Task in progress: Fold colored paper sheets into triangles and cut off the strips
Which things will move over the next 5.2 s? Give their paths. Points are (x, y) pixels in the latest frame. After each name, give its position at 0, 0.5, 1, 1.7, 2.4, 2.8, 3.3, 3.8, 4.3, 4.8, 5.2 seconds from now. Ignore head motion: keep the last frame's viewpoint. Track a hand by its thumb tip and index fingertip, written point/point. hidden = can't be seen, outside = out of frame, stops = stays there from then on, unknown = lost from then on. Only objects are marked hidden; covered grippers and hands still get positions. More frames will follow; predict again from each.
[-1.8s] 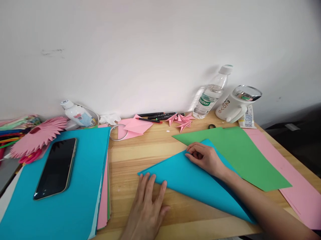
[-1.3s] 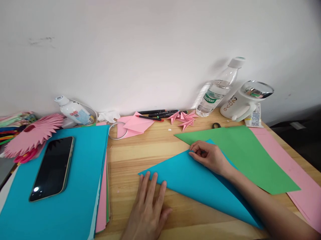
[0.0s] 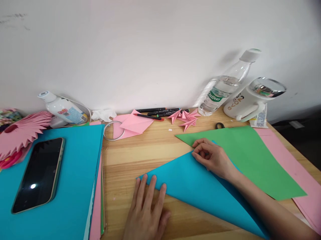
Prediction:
folded blue paper sheet: (204, 187) (204, 186) (203, 186) (203, 185) (204, 185) (205, 186) (214, 185) (213, 187) (213, 184) stops
left hand: (161, 206)/(166, 187) (161, 206)/(166, 186) (162, 207)/(166, 186) (162, 207)/(166, 185) (168, 209)/(166, 185) (167, 211)/(166, 186) (166, 210)/(165, 185) (164, 214)/(161, 186) (160, 209)/(161, 185) (164, 215)/(161, 185) (164, 198)/(160, 185)
right hand: (194, 153)/(196, 157) (193, 153)/(196, 157) (192, 153)/(195, 157) (193, 152)/(196, 156) (193, 152)/(197, 156) (193, 153)/(196, 156) (175, 206)/(167, 194) (166, 213)/(161, 194) (165, 212)/(161, 192) (196, 228)/(186, 206) outside/(221, 226)

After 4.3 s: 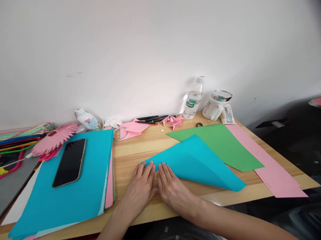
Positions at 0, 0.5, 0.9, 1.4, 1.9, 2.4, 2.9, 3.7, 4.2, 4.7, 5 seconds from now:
folded blue paper sheet: (193, 162) (194, 162) (194, 162) (192, 162) (187, 167) (187, 164) (188, 165) (189, 166) (192, 167) stops
left hand: (156, 186)/(156, 168) (159, 189)/(156, 168) (159, 176)/(156, 169) (160, 170)/(162, 160) (158, 170)/(162, 161) (159, 170)/(161, 160) (160, 170)/(162, 160) (150, 169)/(155, 162) (142, 167)/(146, 169) (129, 161)/(131, 165) (148, 157)/(149, 154)
right hand: (159, 186)/(156, 171) (182, 193)/(174, 179) (214, 208)/(201, 192) (220, 177)/(205, 172) (179, 162)/(175, 151) (180, 162)/(176, 151) (183, 157)/(179, 148) (183, 156)/(178, 147) (184, 157)/(178, 147) (184, 158)/(178, 148) (180, 156)/(176, 147)

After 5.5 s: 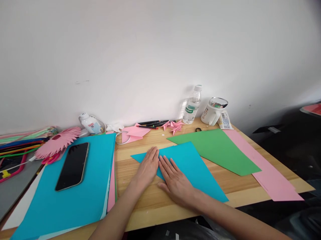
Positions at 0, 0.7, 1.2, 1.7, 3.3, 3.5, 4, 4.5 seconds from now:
pink paper flower: (58, 142) (58, 142) (60, 140) (65, 146) (76, 151) stops
smartphone: (73, 166) (73, 166) (73, 166) (76, 165) (89, 180) (84, 180) (88, 184) (88, 184)
left hand: (157, 160)/(159, 150) (123, 147)/(124, 145) (70, 141)/(64, 139) (80, 150)/(80, 149) (102, 172)/(71, 165) (97, 172)/(72, 161) (118, 165)/(85, 157) (164, 162)/(163, 150)
right hand: (159, 181)/(158, 163) (183, 215)/(182, 184) (182, 215)/(180, 183) (182, 213)/(180, 182) (182, 213)/(181, 183) (182, 213)/(181, 182) (182, 212)/(180, 182) (176, 185)/(172, 167)

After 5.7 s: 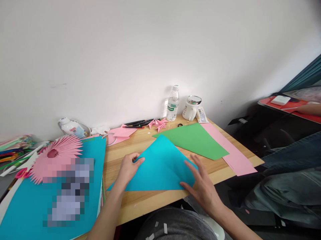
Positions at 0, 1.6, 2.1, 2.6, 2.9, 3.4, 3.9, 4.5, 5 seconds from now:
folded blue paper sheet: (158, 168) (150, 151) (150, 151) (150, 151) (150, 151) (150, 151) (150, 151) (150, 139) (137, 114)
black-handled scissors: (180, 125) (206, 120) (199, 141) (199, 146) (193, 143) (215, 147) (199, 135) (166, 147) (182, 121)
right hand: (184, 179)/(185, 163) (212, 124)/(212, 117) (202, 146)/(203, 140) (203, 149)/(200, 144) (202, 148)/(199, 147) (218, 150)/(207, 146) (199, 140)/(194, 136) (171, 149)/(164, 145) (180, 127)/(180, 118)

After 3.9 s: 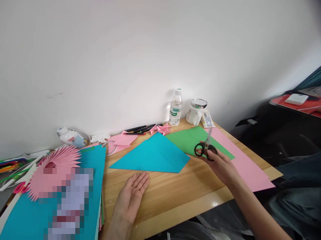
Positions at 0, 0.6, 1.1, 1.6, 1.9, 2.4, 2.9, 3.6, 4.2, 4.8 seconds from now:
folded blue paper sheet: (154, 156) (152, 151) (136, 127) (142, 132) (144, 134) (143, 133) (128, 136) (119, 138) (121, 134) (139, 136)
black-handled scissors: (206, 146) (169, 160) (187, 131) (177, 133) (174, 135) (175, 139) (170, 137) (173, 137) (170, 145) (169, 145)
left hand: (137, 176)/(140, 171) (152, 159)/(151, 160) (140, 146)/(136, 149) (146, 144)/(142, 151) (147, 146)/(143, 155) (149, 147)/(149, 160) (141, 146)/(148, 154) (136, 146)/(144, 154) (138, 145)/(142, 154) (146, 146)/(147, 150)
right hand: (207, 151)/(200, 146) (175, 162)/(168, 156) (184, 138)/(184, 127) (167, 138)/(169, 142) (167, 139)/(174, 146) (170, 138)/(170, 144) (168, 139)/(167, 131) (168, 139)/(172, 131) (162, 145)/(169, 142) (164, 142)/(163, 139)

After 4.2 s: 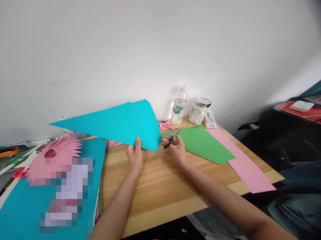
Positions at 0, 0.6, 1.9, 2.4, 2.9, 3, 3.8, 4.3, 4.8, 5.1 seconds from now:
folded blue paper sheet: (123, 124) (141, 129) (122, 111) (139, 110) (121, 104) (124, 98) (142, 118) (146, 124) (151, 122) (154, 121)
black-handled scissors: (172, 140) (172, 140) (170, 144) (169, 142) (167, 143) (158, 148) (157, 150) (156, 152) (159, 149) (159, 148)
left hand: (140, 138)/(143, 147) (147, 140)/(148, 144) (150, 133)/(148, 138) (150, 130)/(146, 133) (147, 125)/(141, 126) (145, 120)/(137, 119) (148, 129)/(148, 133) (147, 134)/(146, 137) unknown
right hand: (164, 140)/(171, 137) (166, 136)/(164, 134) (158, 144)/(162, 139) (158, 140)/(165, 138) (157, 144)/(159, 137) (150, 153)/(150, 143) (150, 158)/(149, 149) (148, 160)/(148, 152) (152, 154)/(150, 146) (153, 154)/(152, 146)

